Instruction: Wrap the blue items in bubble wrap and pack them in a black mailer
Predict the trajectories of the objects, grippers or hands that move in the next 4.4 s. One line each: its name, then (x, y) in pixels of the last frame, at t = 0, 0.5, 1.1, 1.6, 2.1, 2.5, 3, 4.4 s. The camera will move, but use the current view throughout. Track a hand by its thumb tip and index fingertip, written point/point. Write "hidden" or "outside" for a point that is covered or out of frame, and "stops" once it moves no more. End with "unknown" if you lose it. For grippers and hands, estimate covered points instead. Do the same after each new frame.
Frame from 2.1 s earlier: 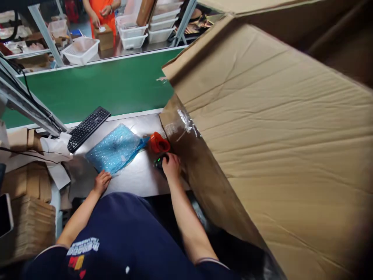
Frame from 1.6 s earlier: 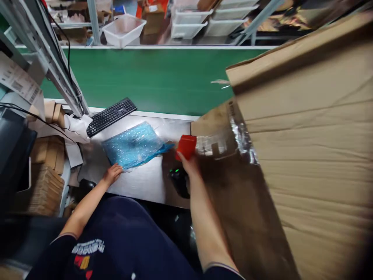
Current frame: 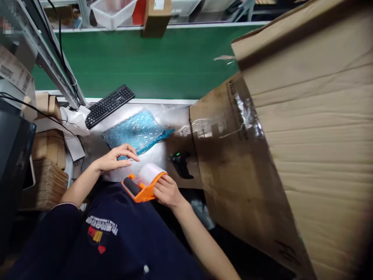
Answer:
orange tape dispenser: (145, 185) (154, 188) (159, 191) (159, 188) (163, 197) (181, 191) (167, 159) (166, 164)
left hand: (133, 163)/(138, 161) (145, 178)/(143, 178) (142, 180)/(143, 180) (147, 178)/(156, 158) (146, 172)/(147, 173) (134, 154)/(135, 155) (154, 148)/(146, 149) (124, 149)/(124, 148)
right hand: (150, 186)/(148, 191) (159, 187)/(153, 189) (163, 190)/(158, 190) (156, 198)/(159, 198) (157, 206)/(163, 211) (169, 202)/(175, 205) (157, 160)/(161, 162) (128, 156)/(131, 157)

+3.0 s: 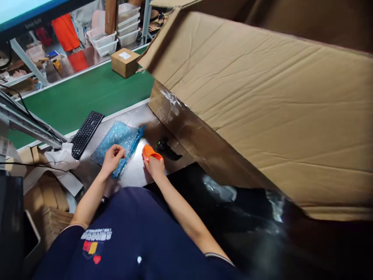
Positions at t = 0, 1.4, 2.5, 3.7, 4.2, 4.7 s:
blue item in bubble wrap: (118, 142) (118, 142) (118, 142) (120, 140) (117, 134) (105, 128)
left hand: (127, 150)/(124, 154) (115, 165)/(115, 163) (123, 177)/(121, 175) (111, 164)/(108, 168) (107, 160)/(104, 168) unknown
right hand: (146, 160)/(150, 161) (122, 169)/(125, 169) (123, 167)/(130, 163) (122, 160)/(129, 158) (119, 157)/(125, 152) (105, 151)/(112, 148)

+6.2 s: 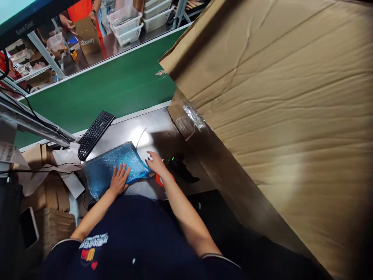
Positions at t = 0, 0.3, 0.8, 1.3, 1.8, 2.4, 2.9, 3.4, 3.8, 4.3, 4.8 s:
orange tape dispenser: (159, 180) (159, 180) (159, 180) (159, 180) (166, 179) (177, 221) (199, 238) (169, 173) (159, 140) (160, 146) (160, 146)
left hand: (130, 183)/(130, 167) (133, 178)/(134, 169) (131, 168)/(133, 165) (135, 178)/(139, 170) (140, 168)/(139, 159) (166, 208)/(167, 199) (148, 166)/(140, 169) (175, 211)/(170, 211) (142, 187)/(136, 187) (132, 173)/(126, 174) (132, 164)/(129, 166)
right hand: (149, 158)/(146, 150) (144, 181)/(145, 183) (135, 167)/(137, 169) (147, 183)/(146, 179) (161, 187)/(160, 184) (181, 243)/(183, 241) (197, 262)/(203, 268) (160, 180)/(165, 183) (154, 147)/(157, 145) (139, 181)/(135, 178) (140, 175)/(140, 178)

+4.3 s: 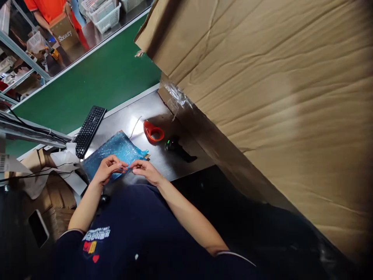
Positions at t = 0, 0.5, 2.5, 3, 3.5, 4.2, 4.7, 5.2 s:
blue item in bubble wrap: (112, 156) (112, 156) (111, 170) (108, 174) (118, 171) (106, 164) stops
left hand: (124, 163)/(120, 166) (128, 156)/(126, 158) (131, 174)/(137, 168) (126, 171)/(129, 164) (111, 159)/(114, 157) (129, 147)/(130, 147) (135, 145)/(134, 138) (134, 140)/(135, 137)
right hand: (133, 171)/(130, 168) (138, 165)/(139, 168) (132, 160)/(138, 156) (123, 155)/(127, 151) (117, 135)/(120, 130) (126, 129)/(128, 127) (128, 122)/(130, 122) (129, 124)/(132, 121)

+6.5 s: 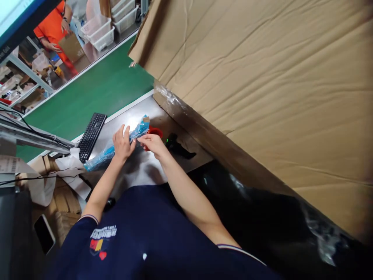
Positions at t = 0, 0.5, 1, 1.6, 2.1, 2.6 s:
blue item in bubble wrap: (115, 148) (116, 147) (114, 147) (114, 145) (116, 142) (120, 141)
left hand: (134, 139)/(128, 127) (136, 143)/(122, 135) (132, 136)/(132, 134) (129, 127)/(129, 126) (128, 127)/(127, 126) (136, 131)/(132, 123)
right hand: (135, 139)/(140, 141) (134, 126)/(138, 128) (133, 125)/(134, 127) (131, 127)/(135, 131) (130, 129)/(134, 130) (136, 133)/(141, 133)

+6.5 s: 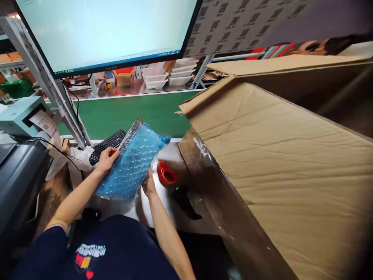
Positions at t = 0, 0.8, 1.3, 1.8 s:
blue item in bubble wrap: (132, 162) (137, 173) (135, 179) (133, 184)
left hand: (121, 152)/(117, 153) (123, 167)/(118, 165) unknown
right hand: (148, 168)/(144, 165) (147, 172)/(152, 168) unknown

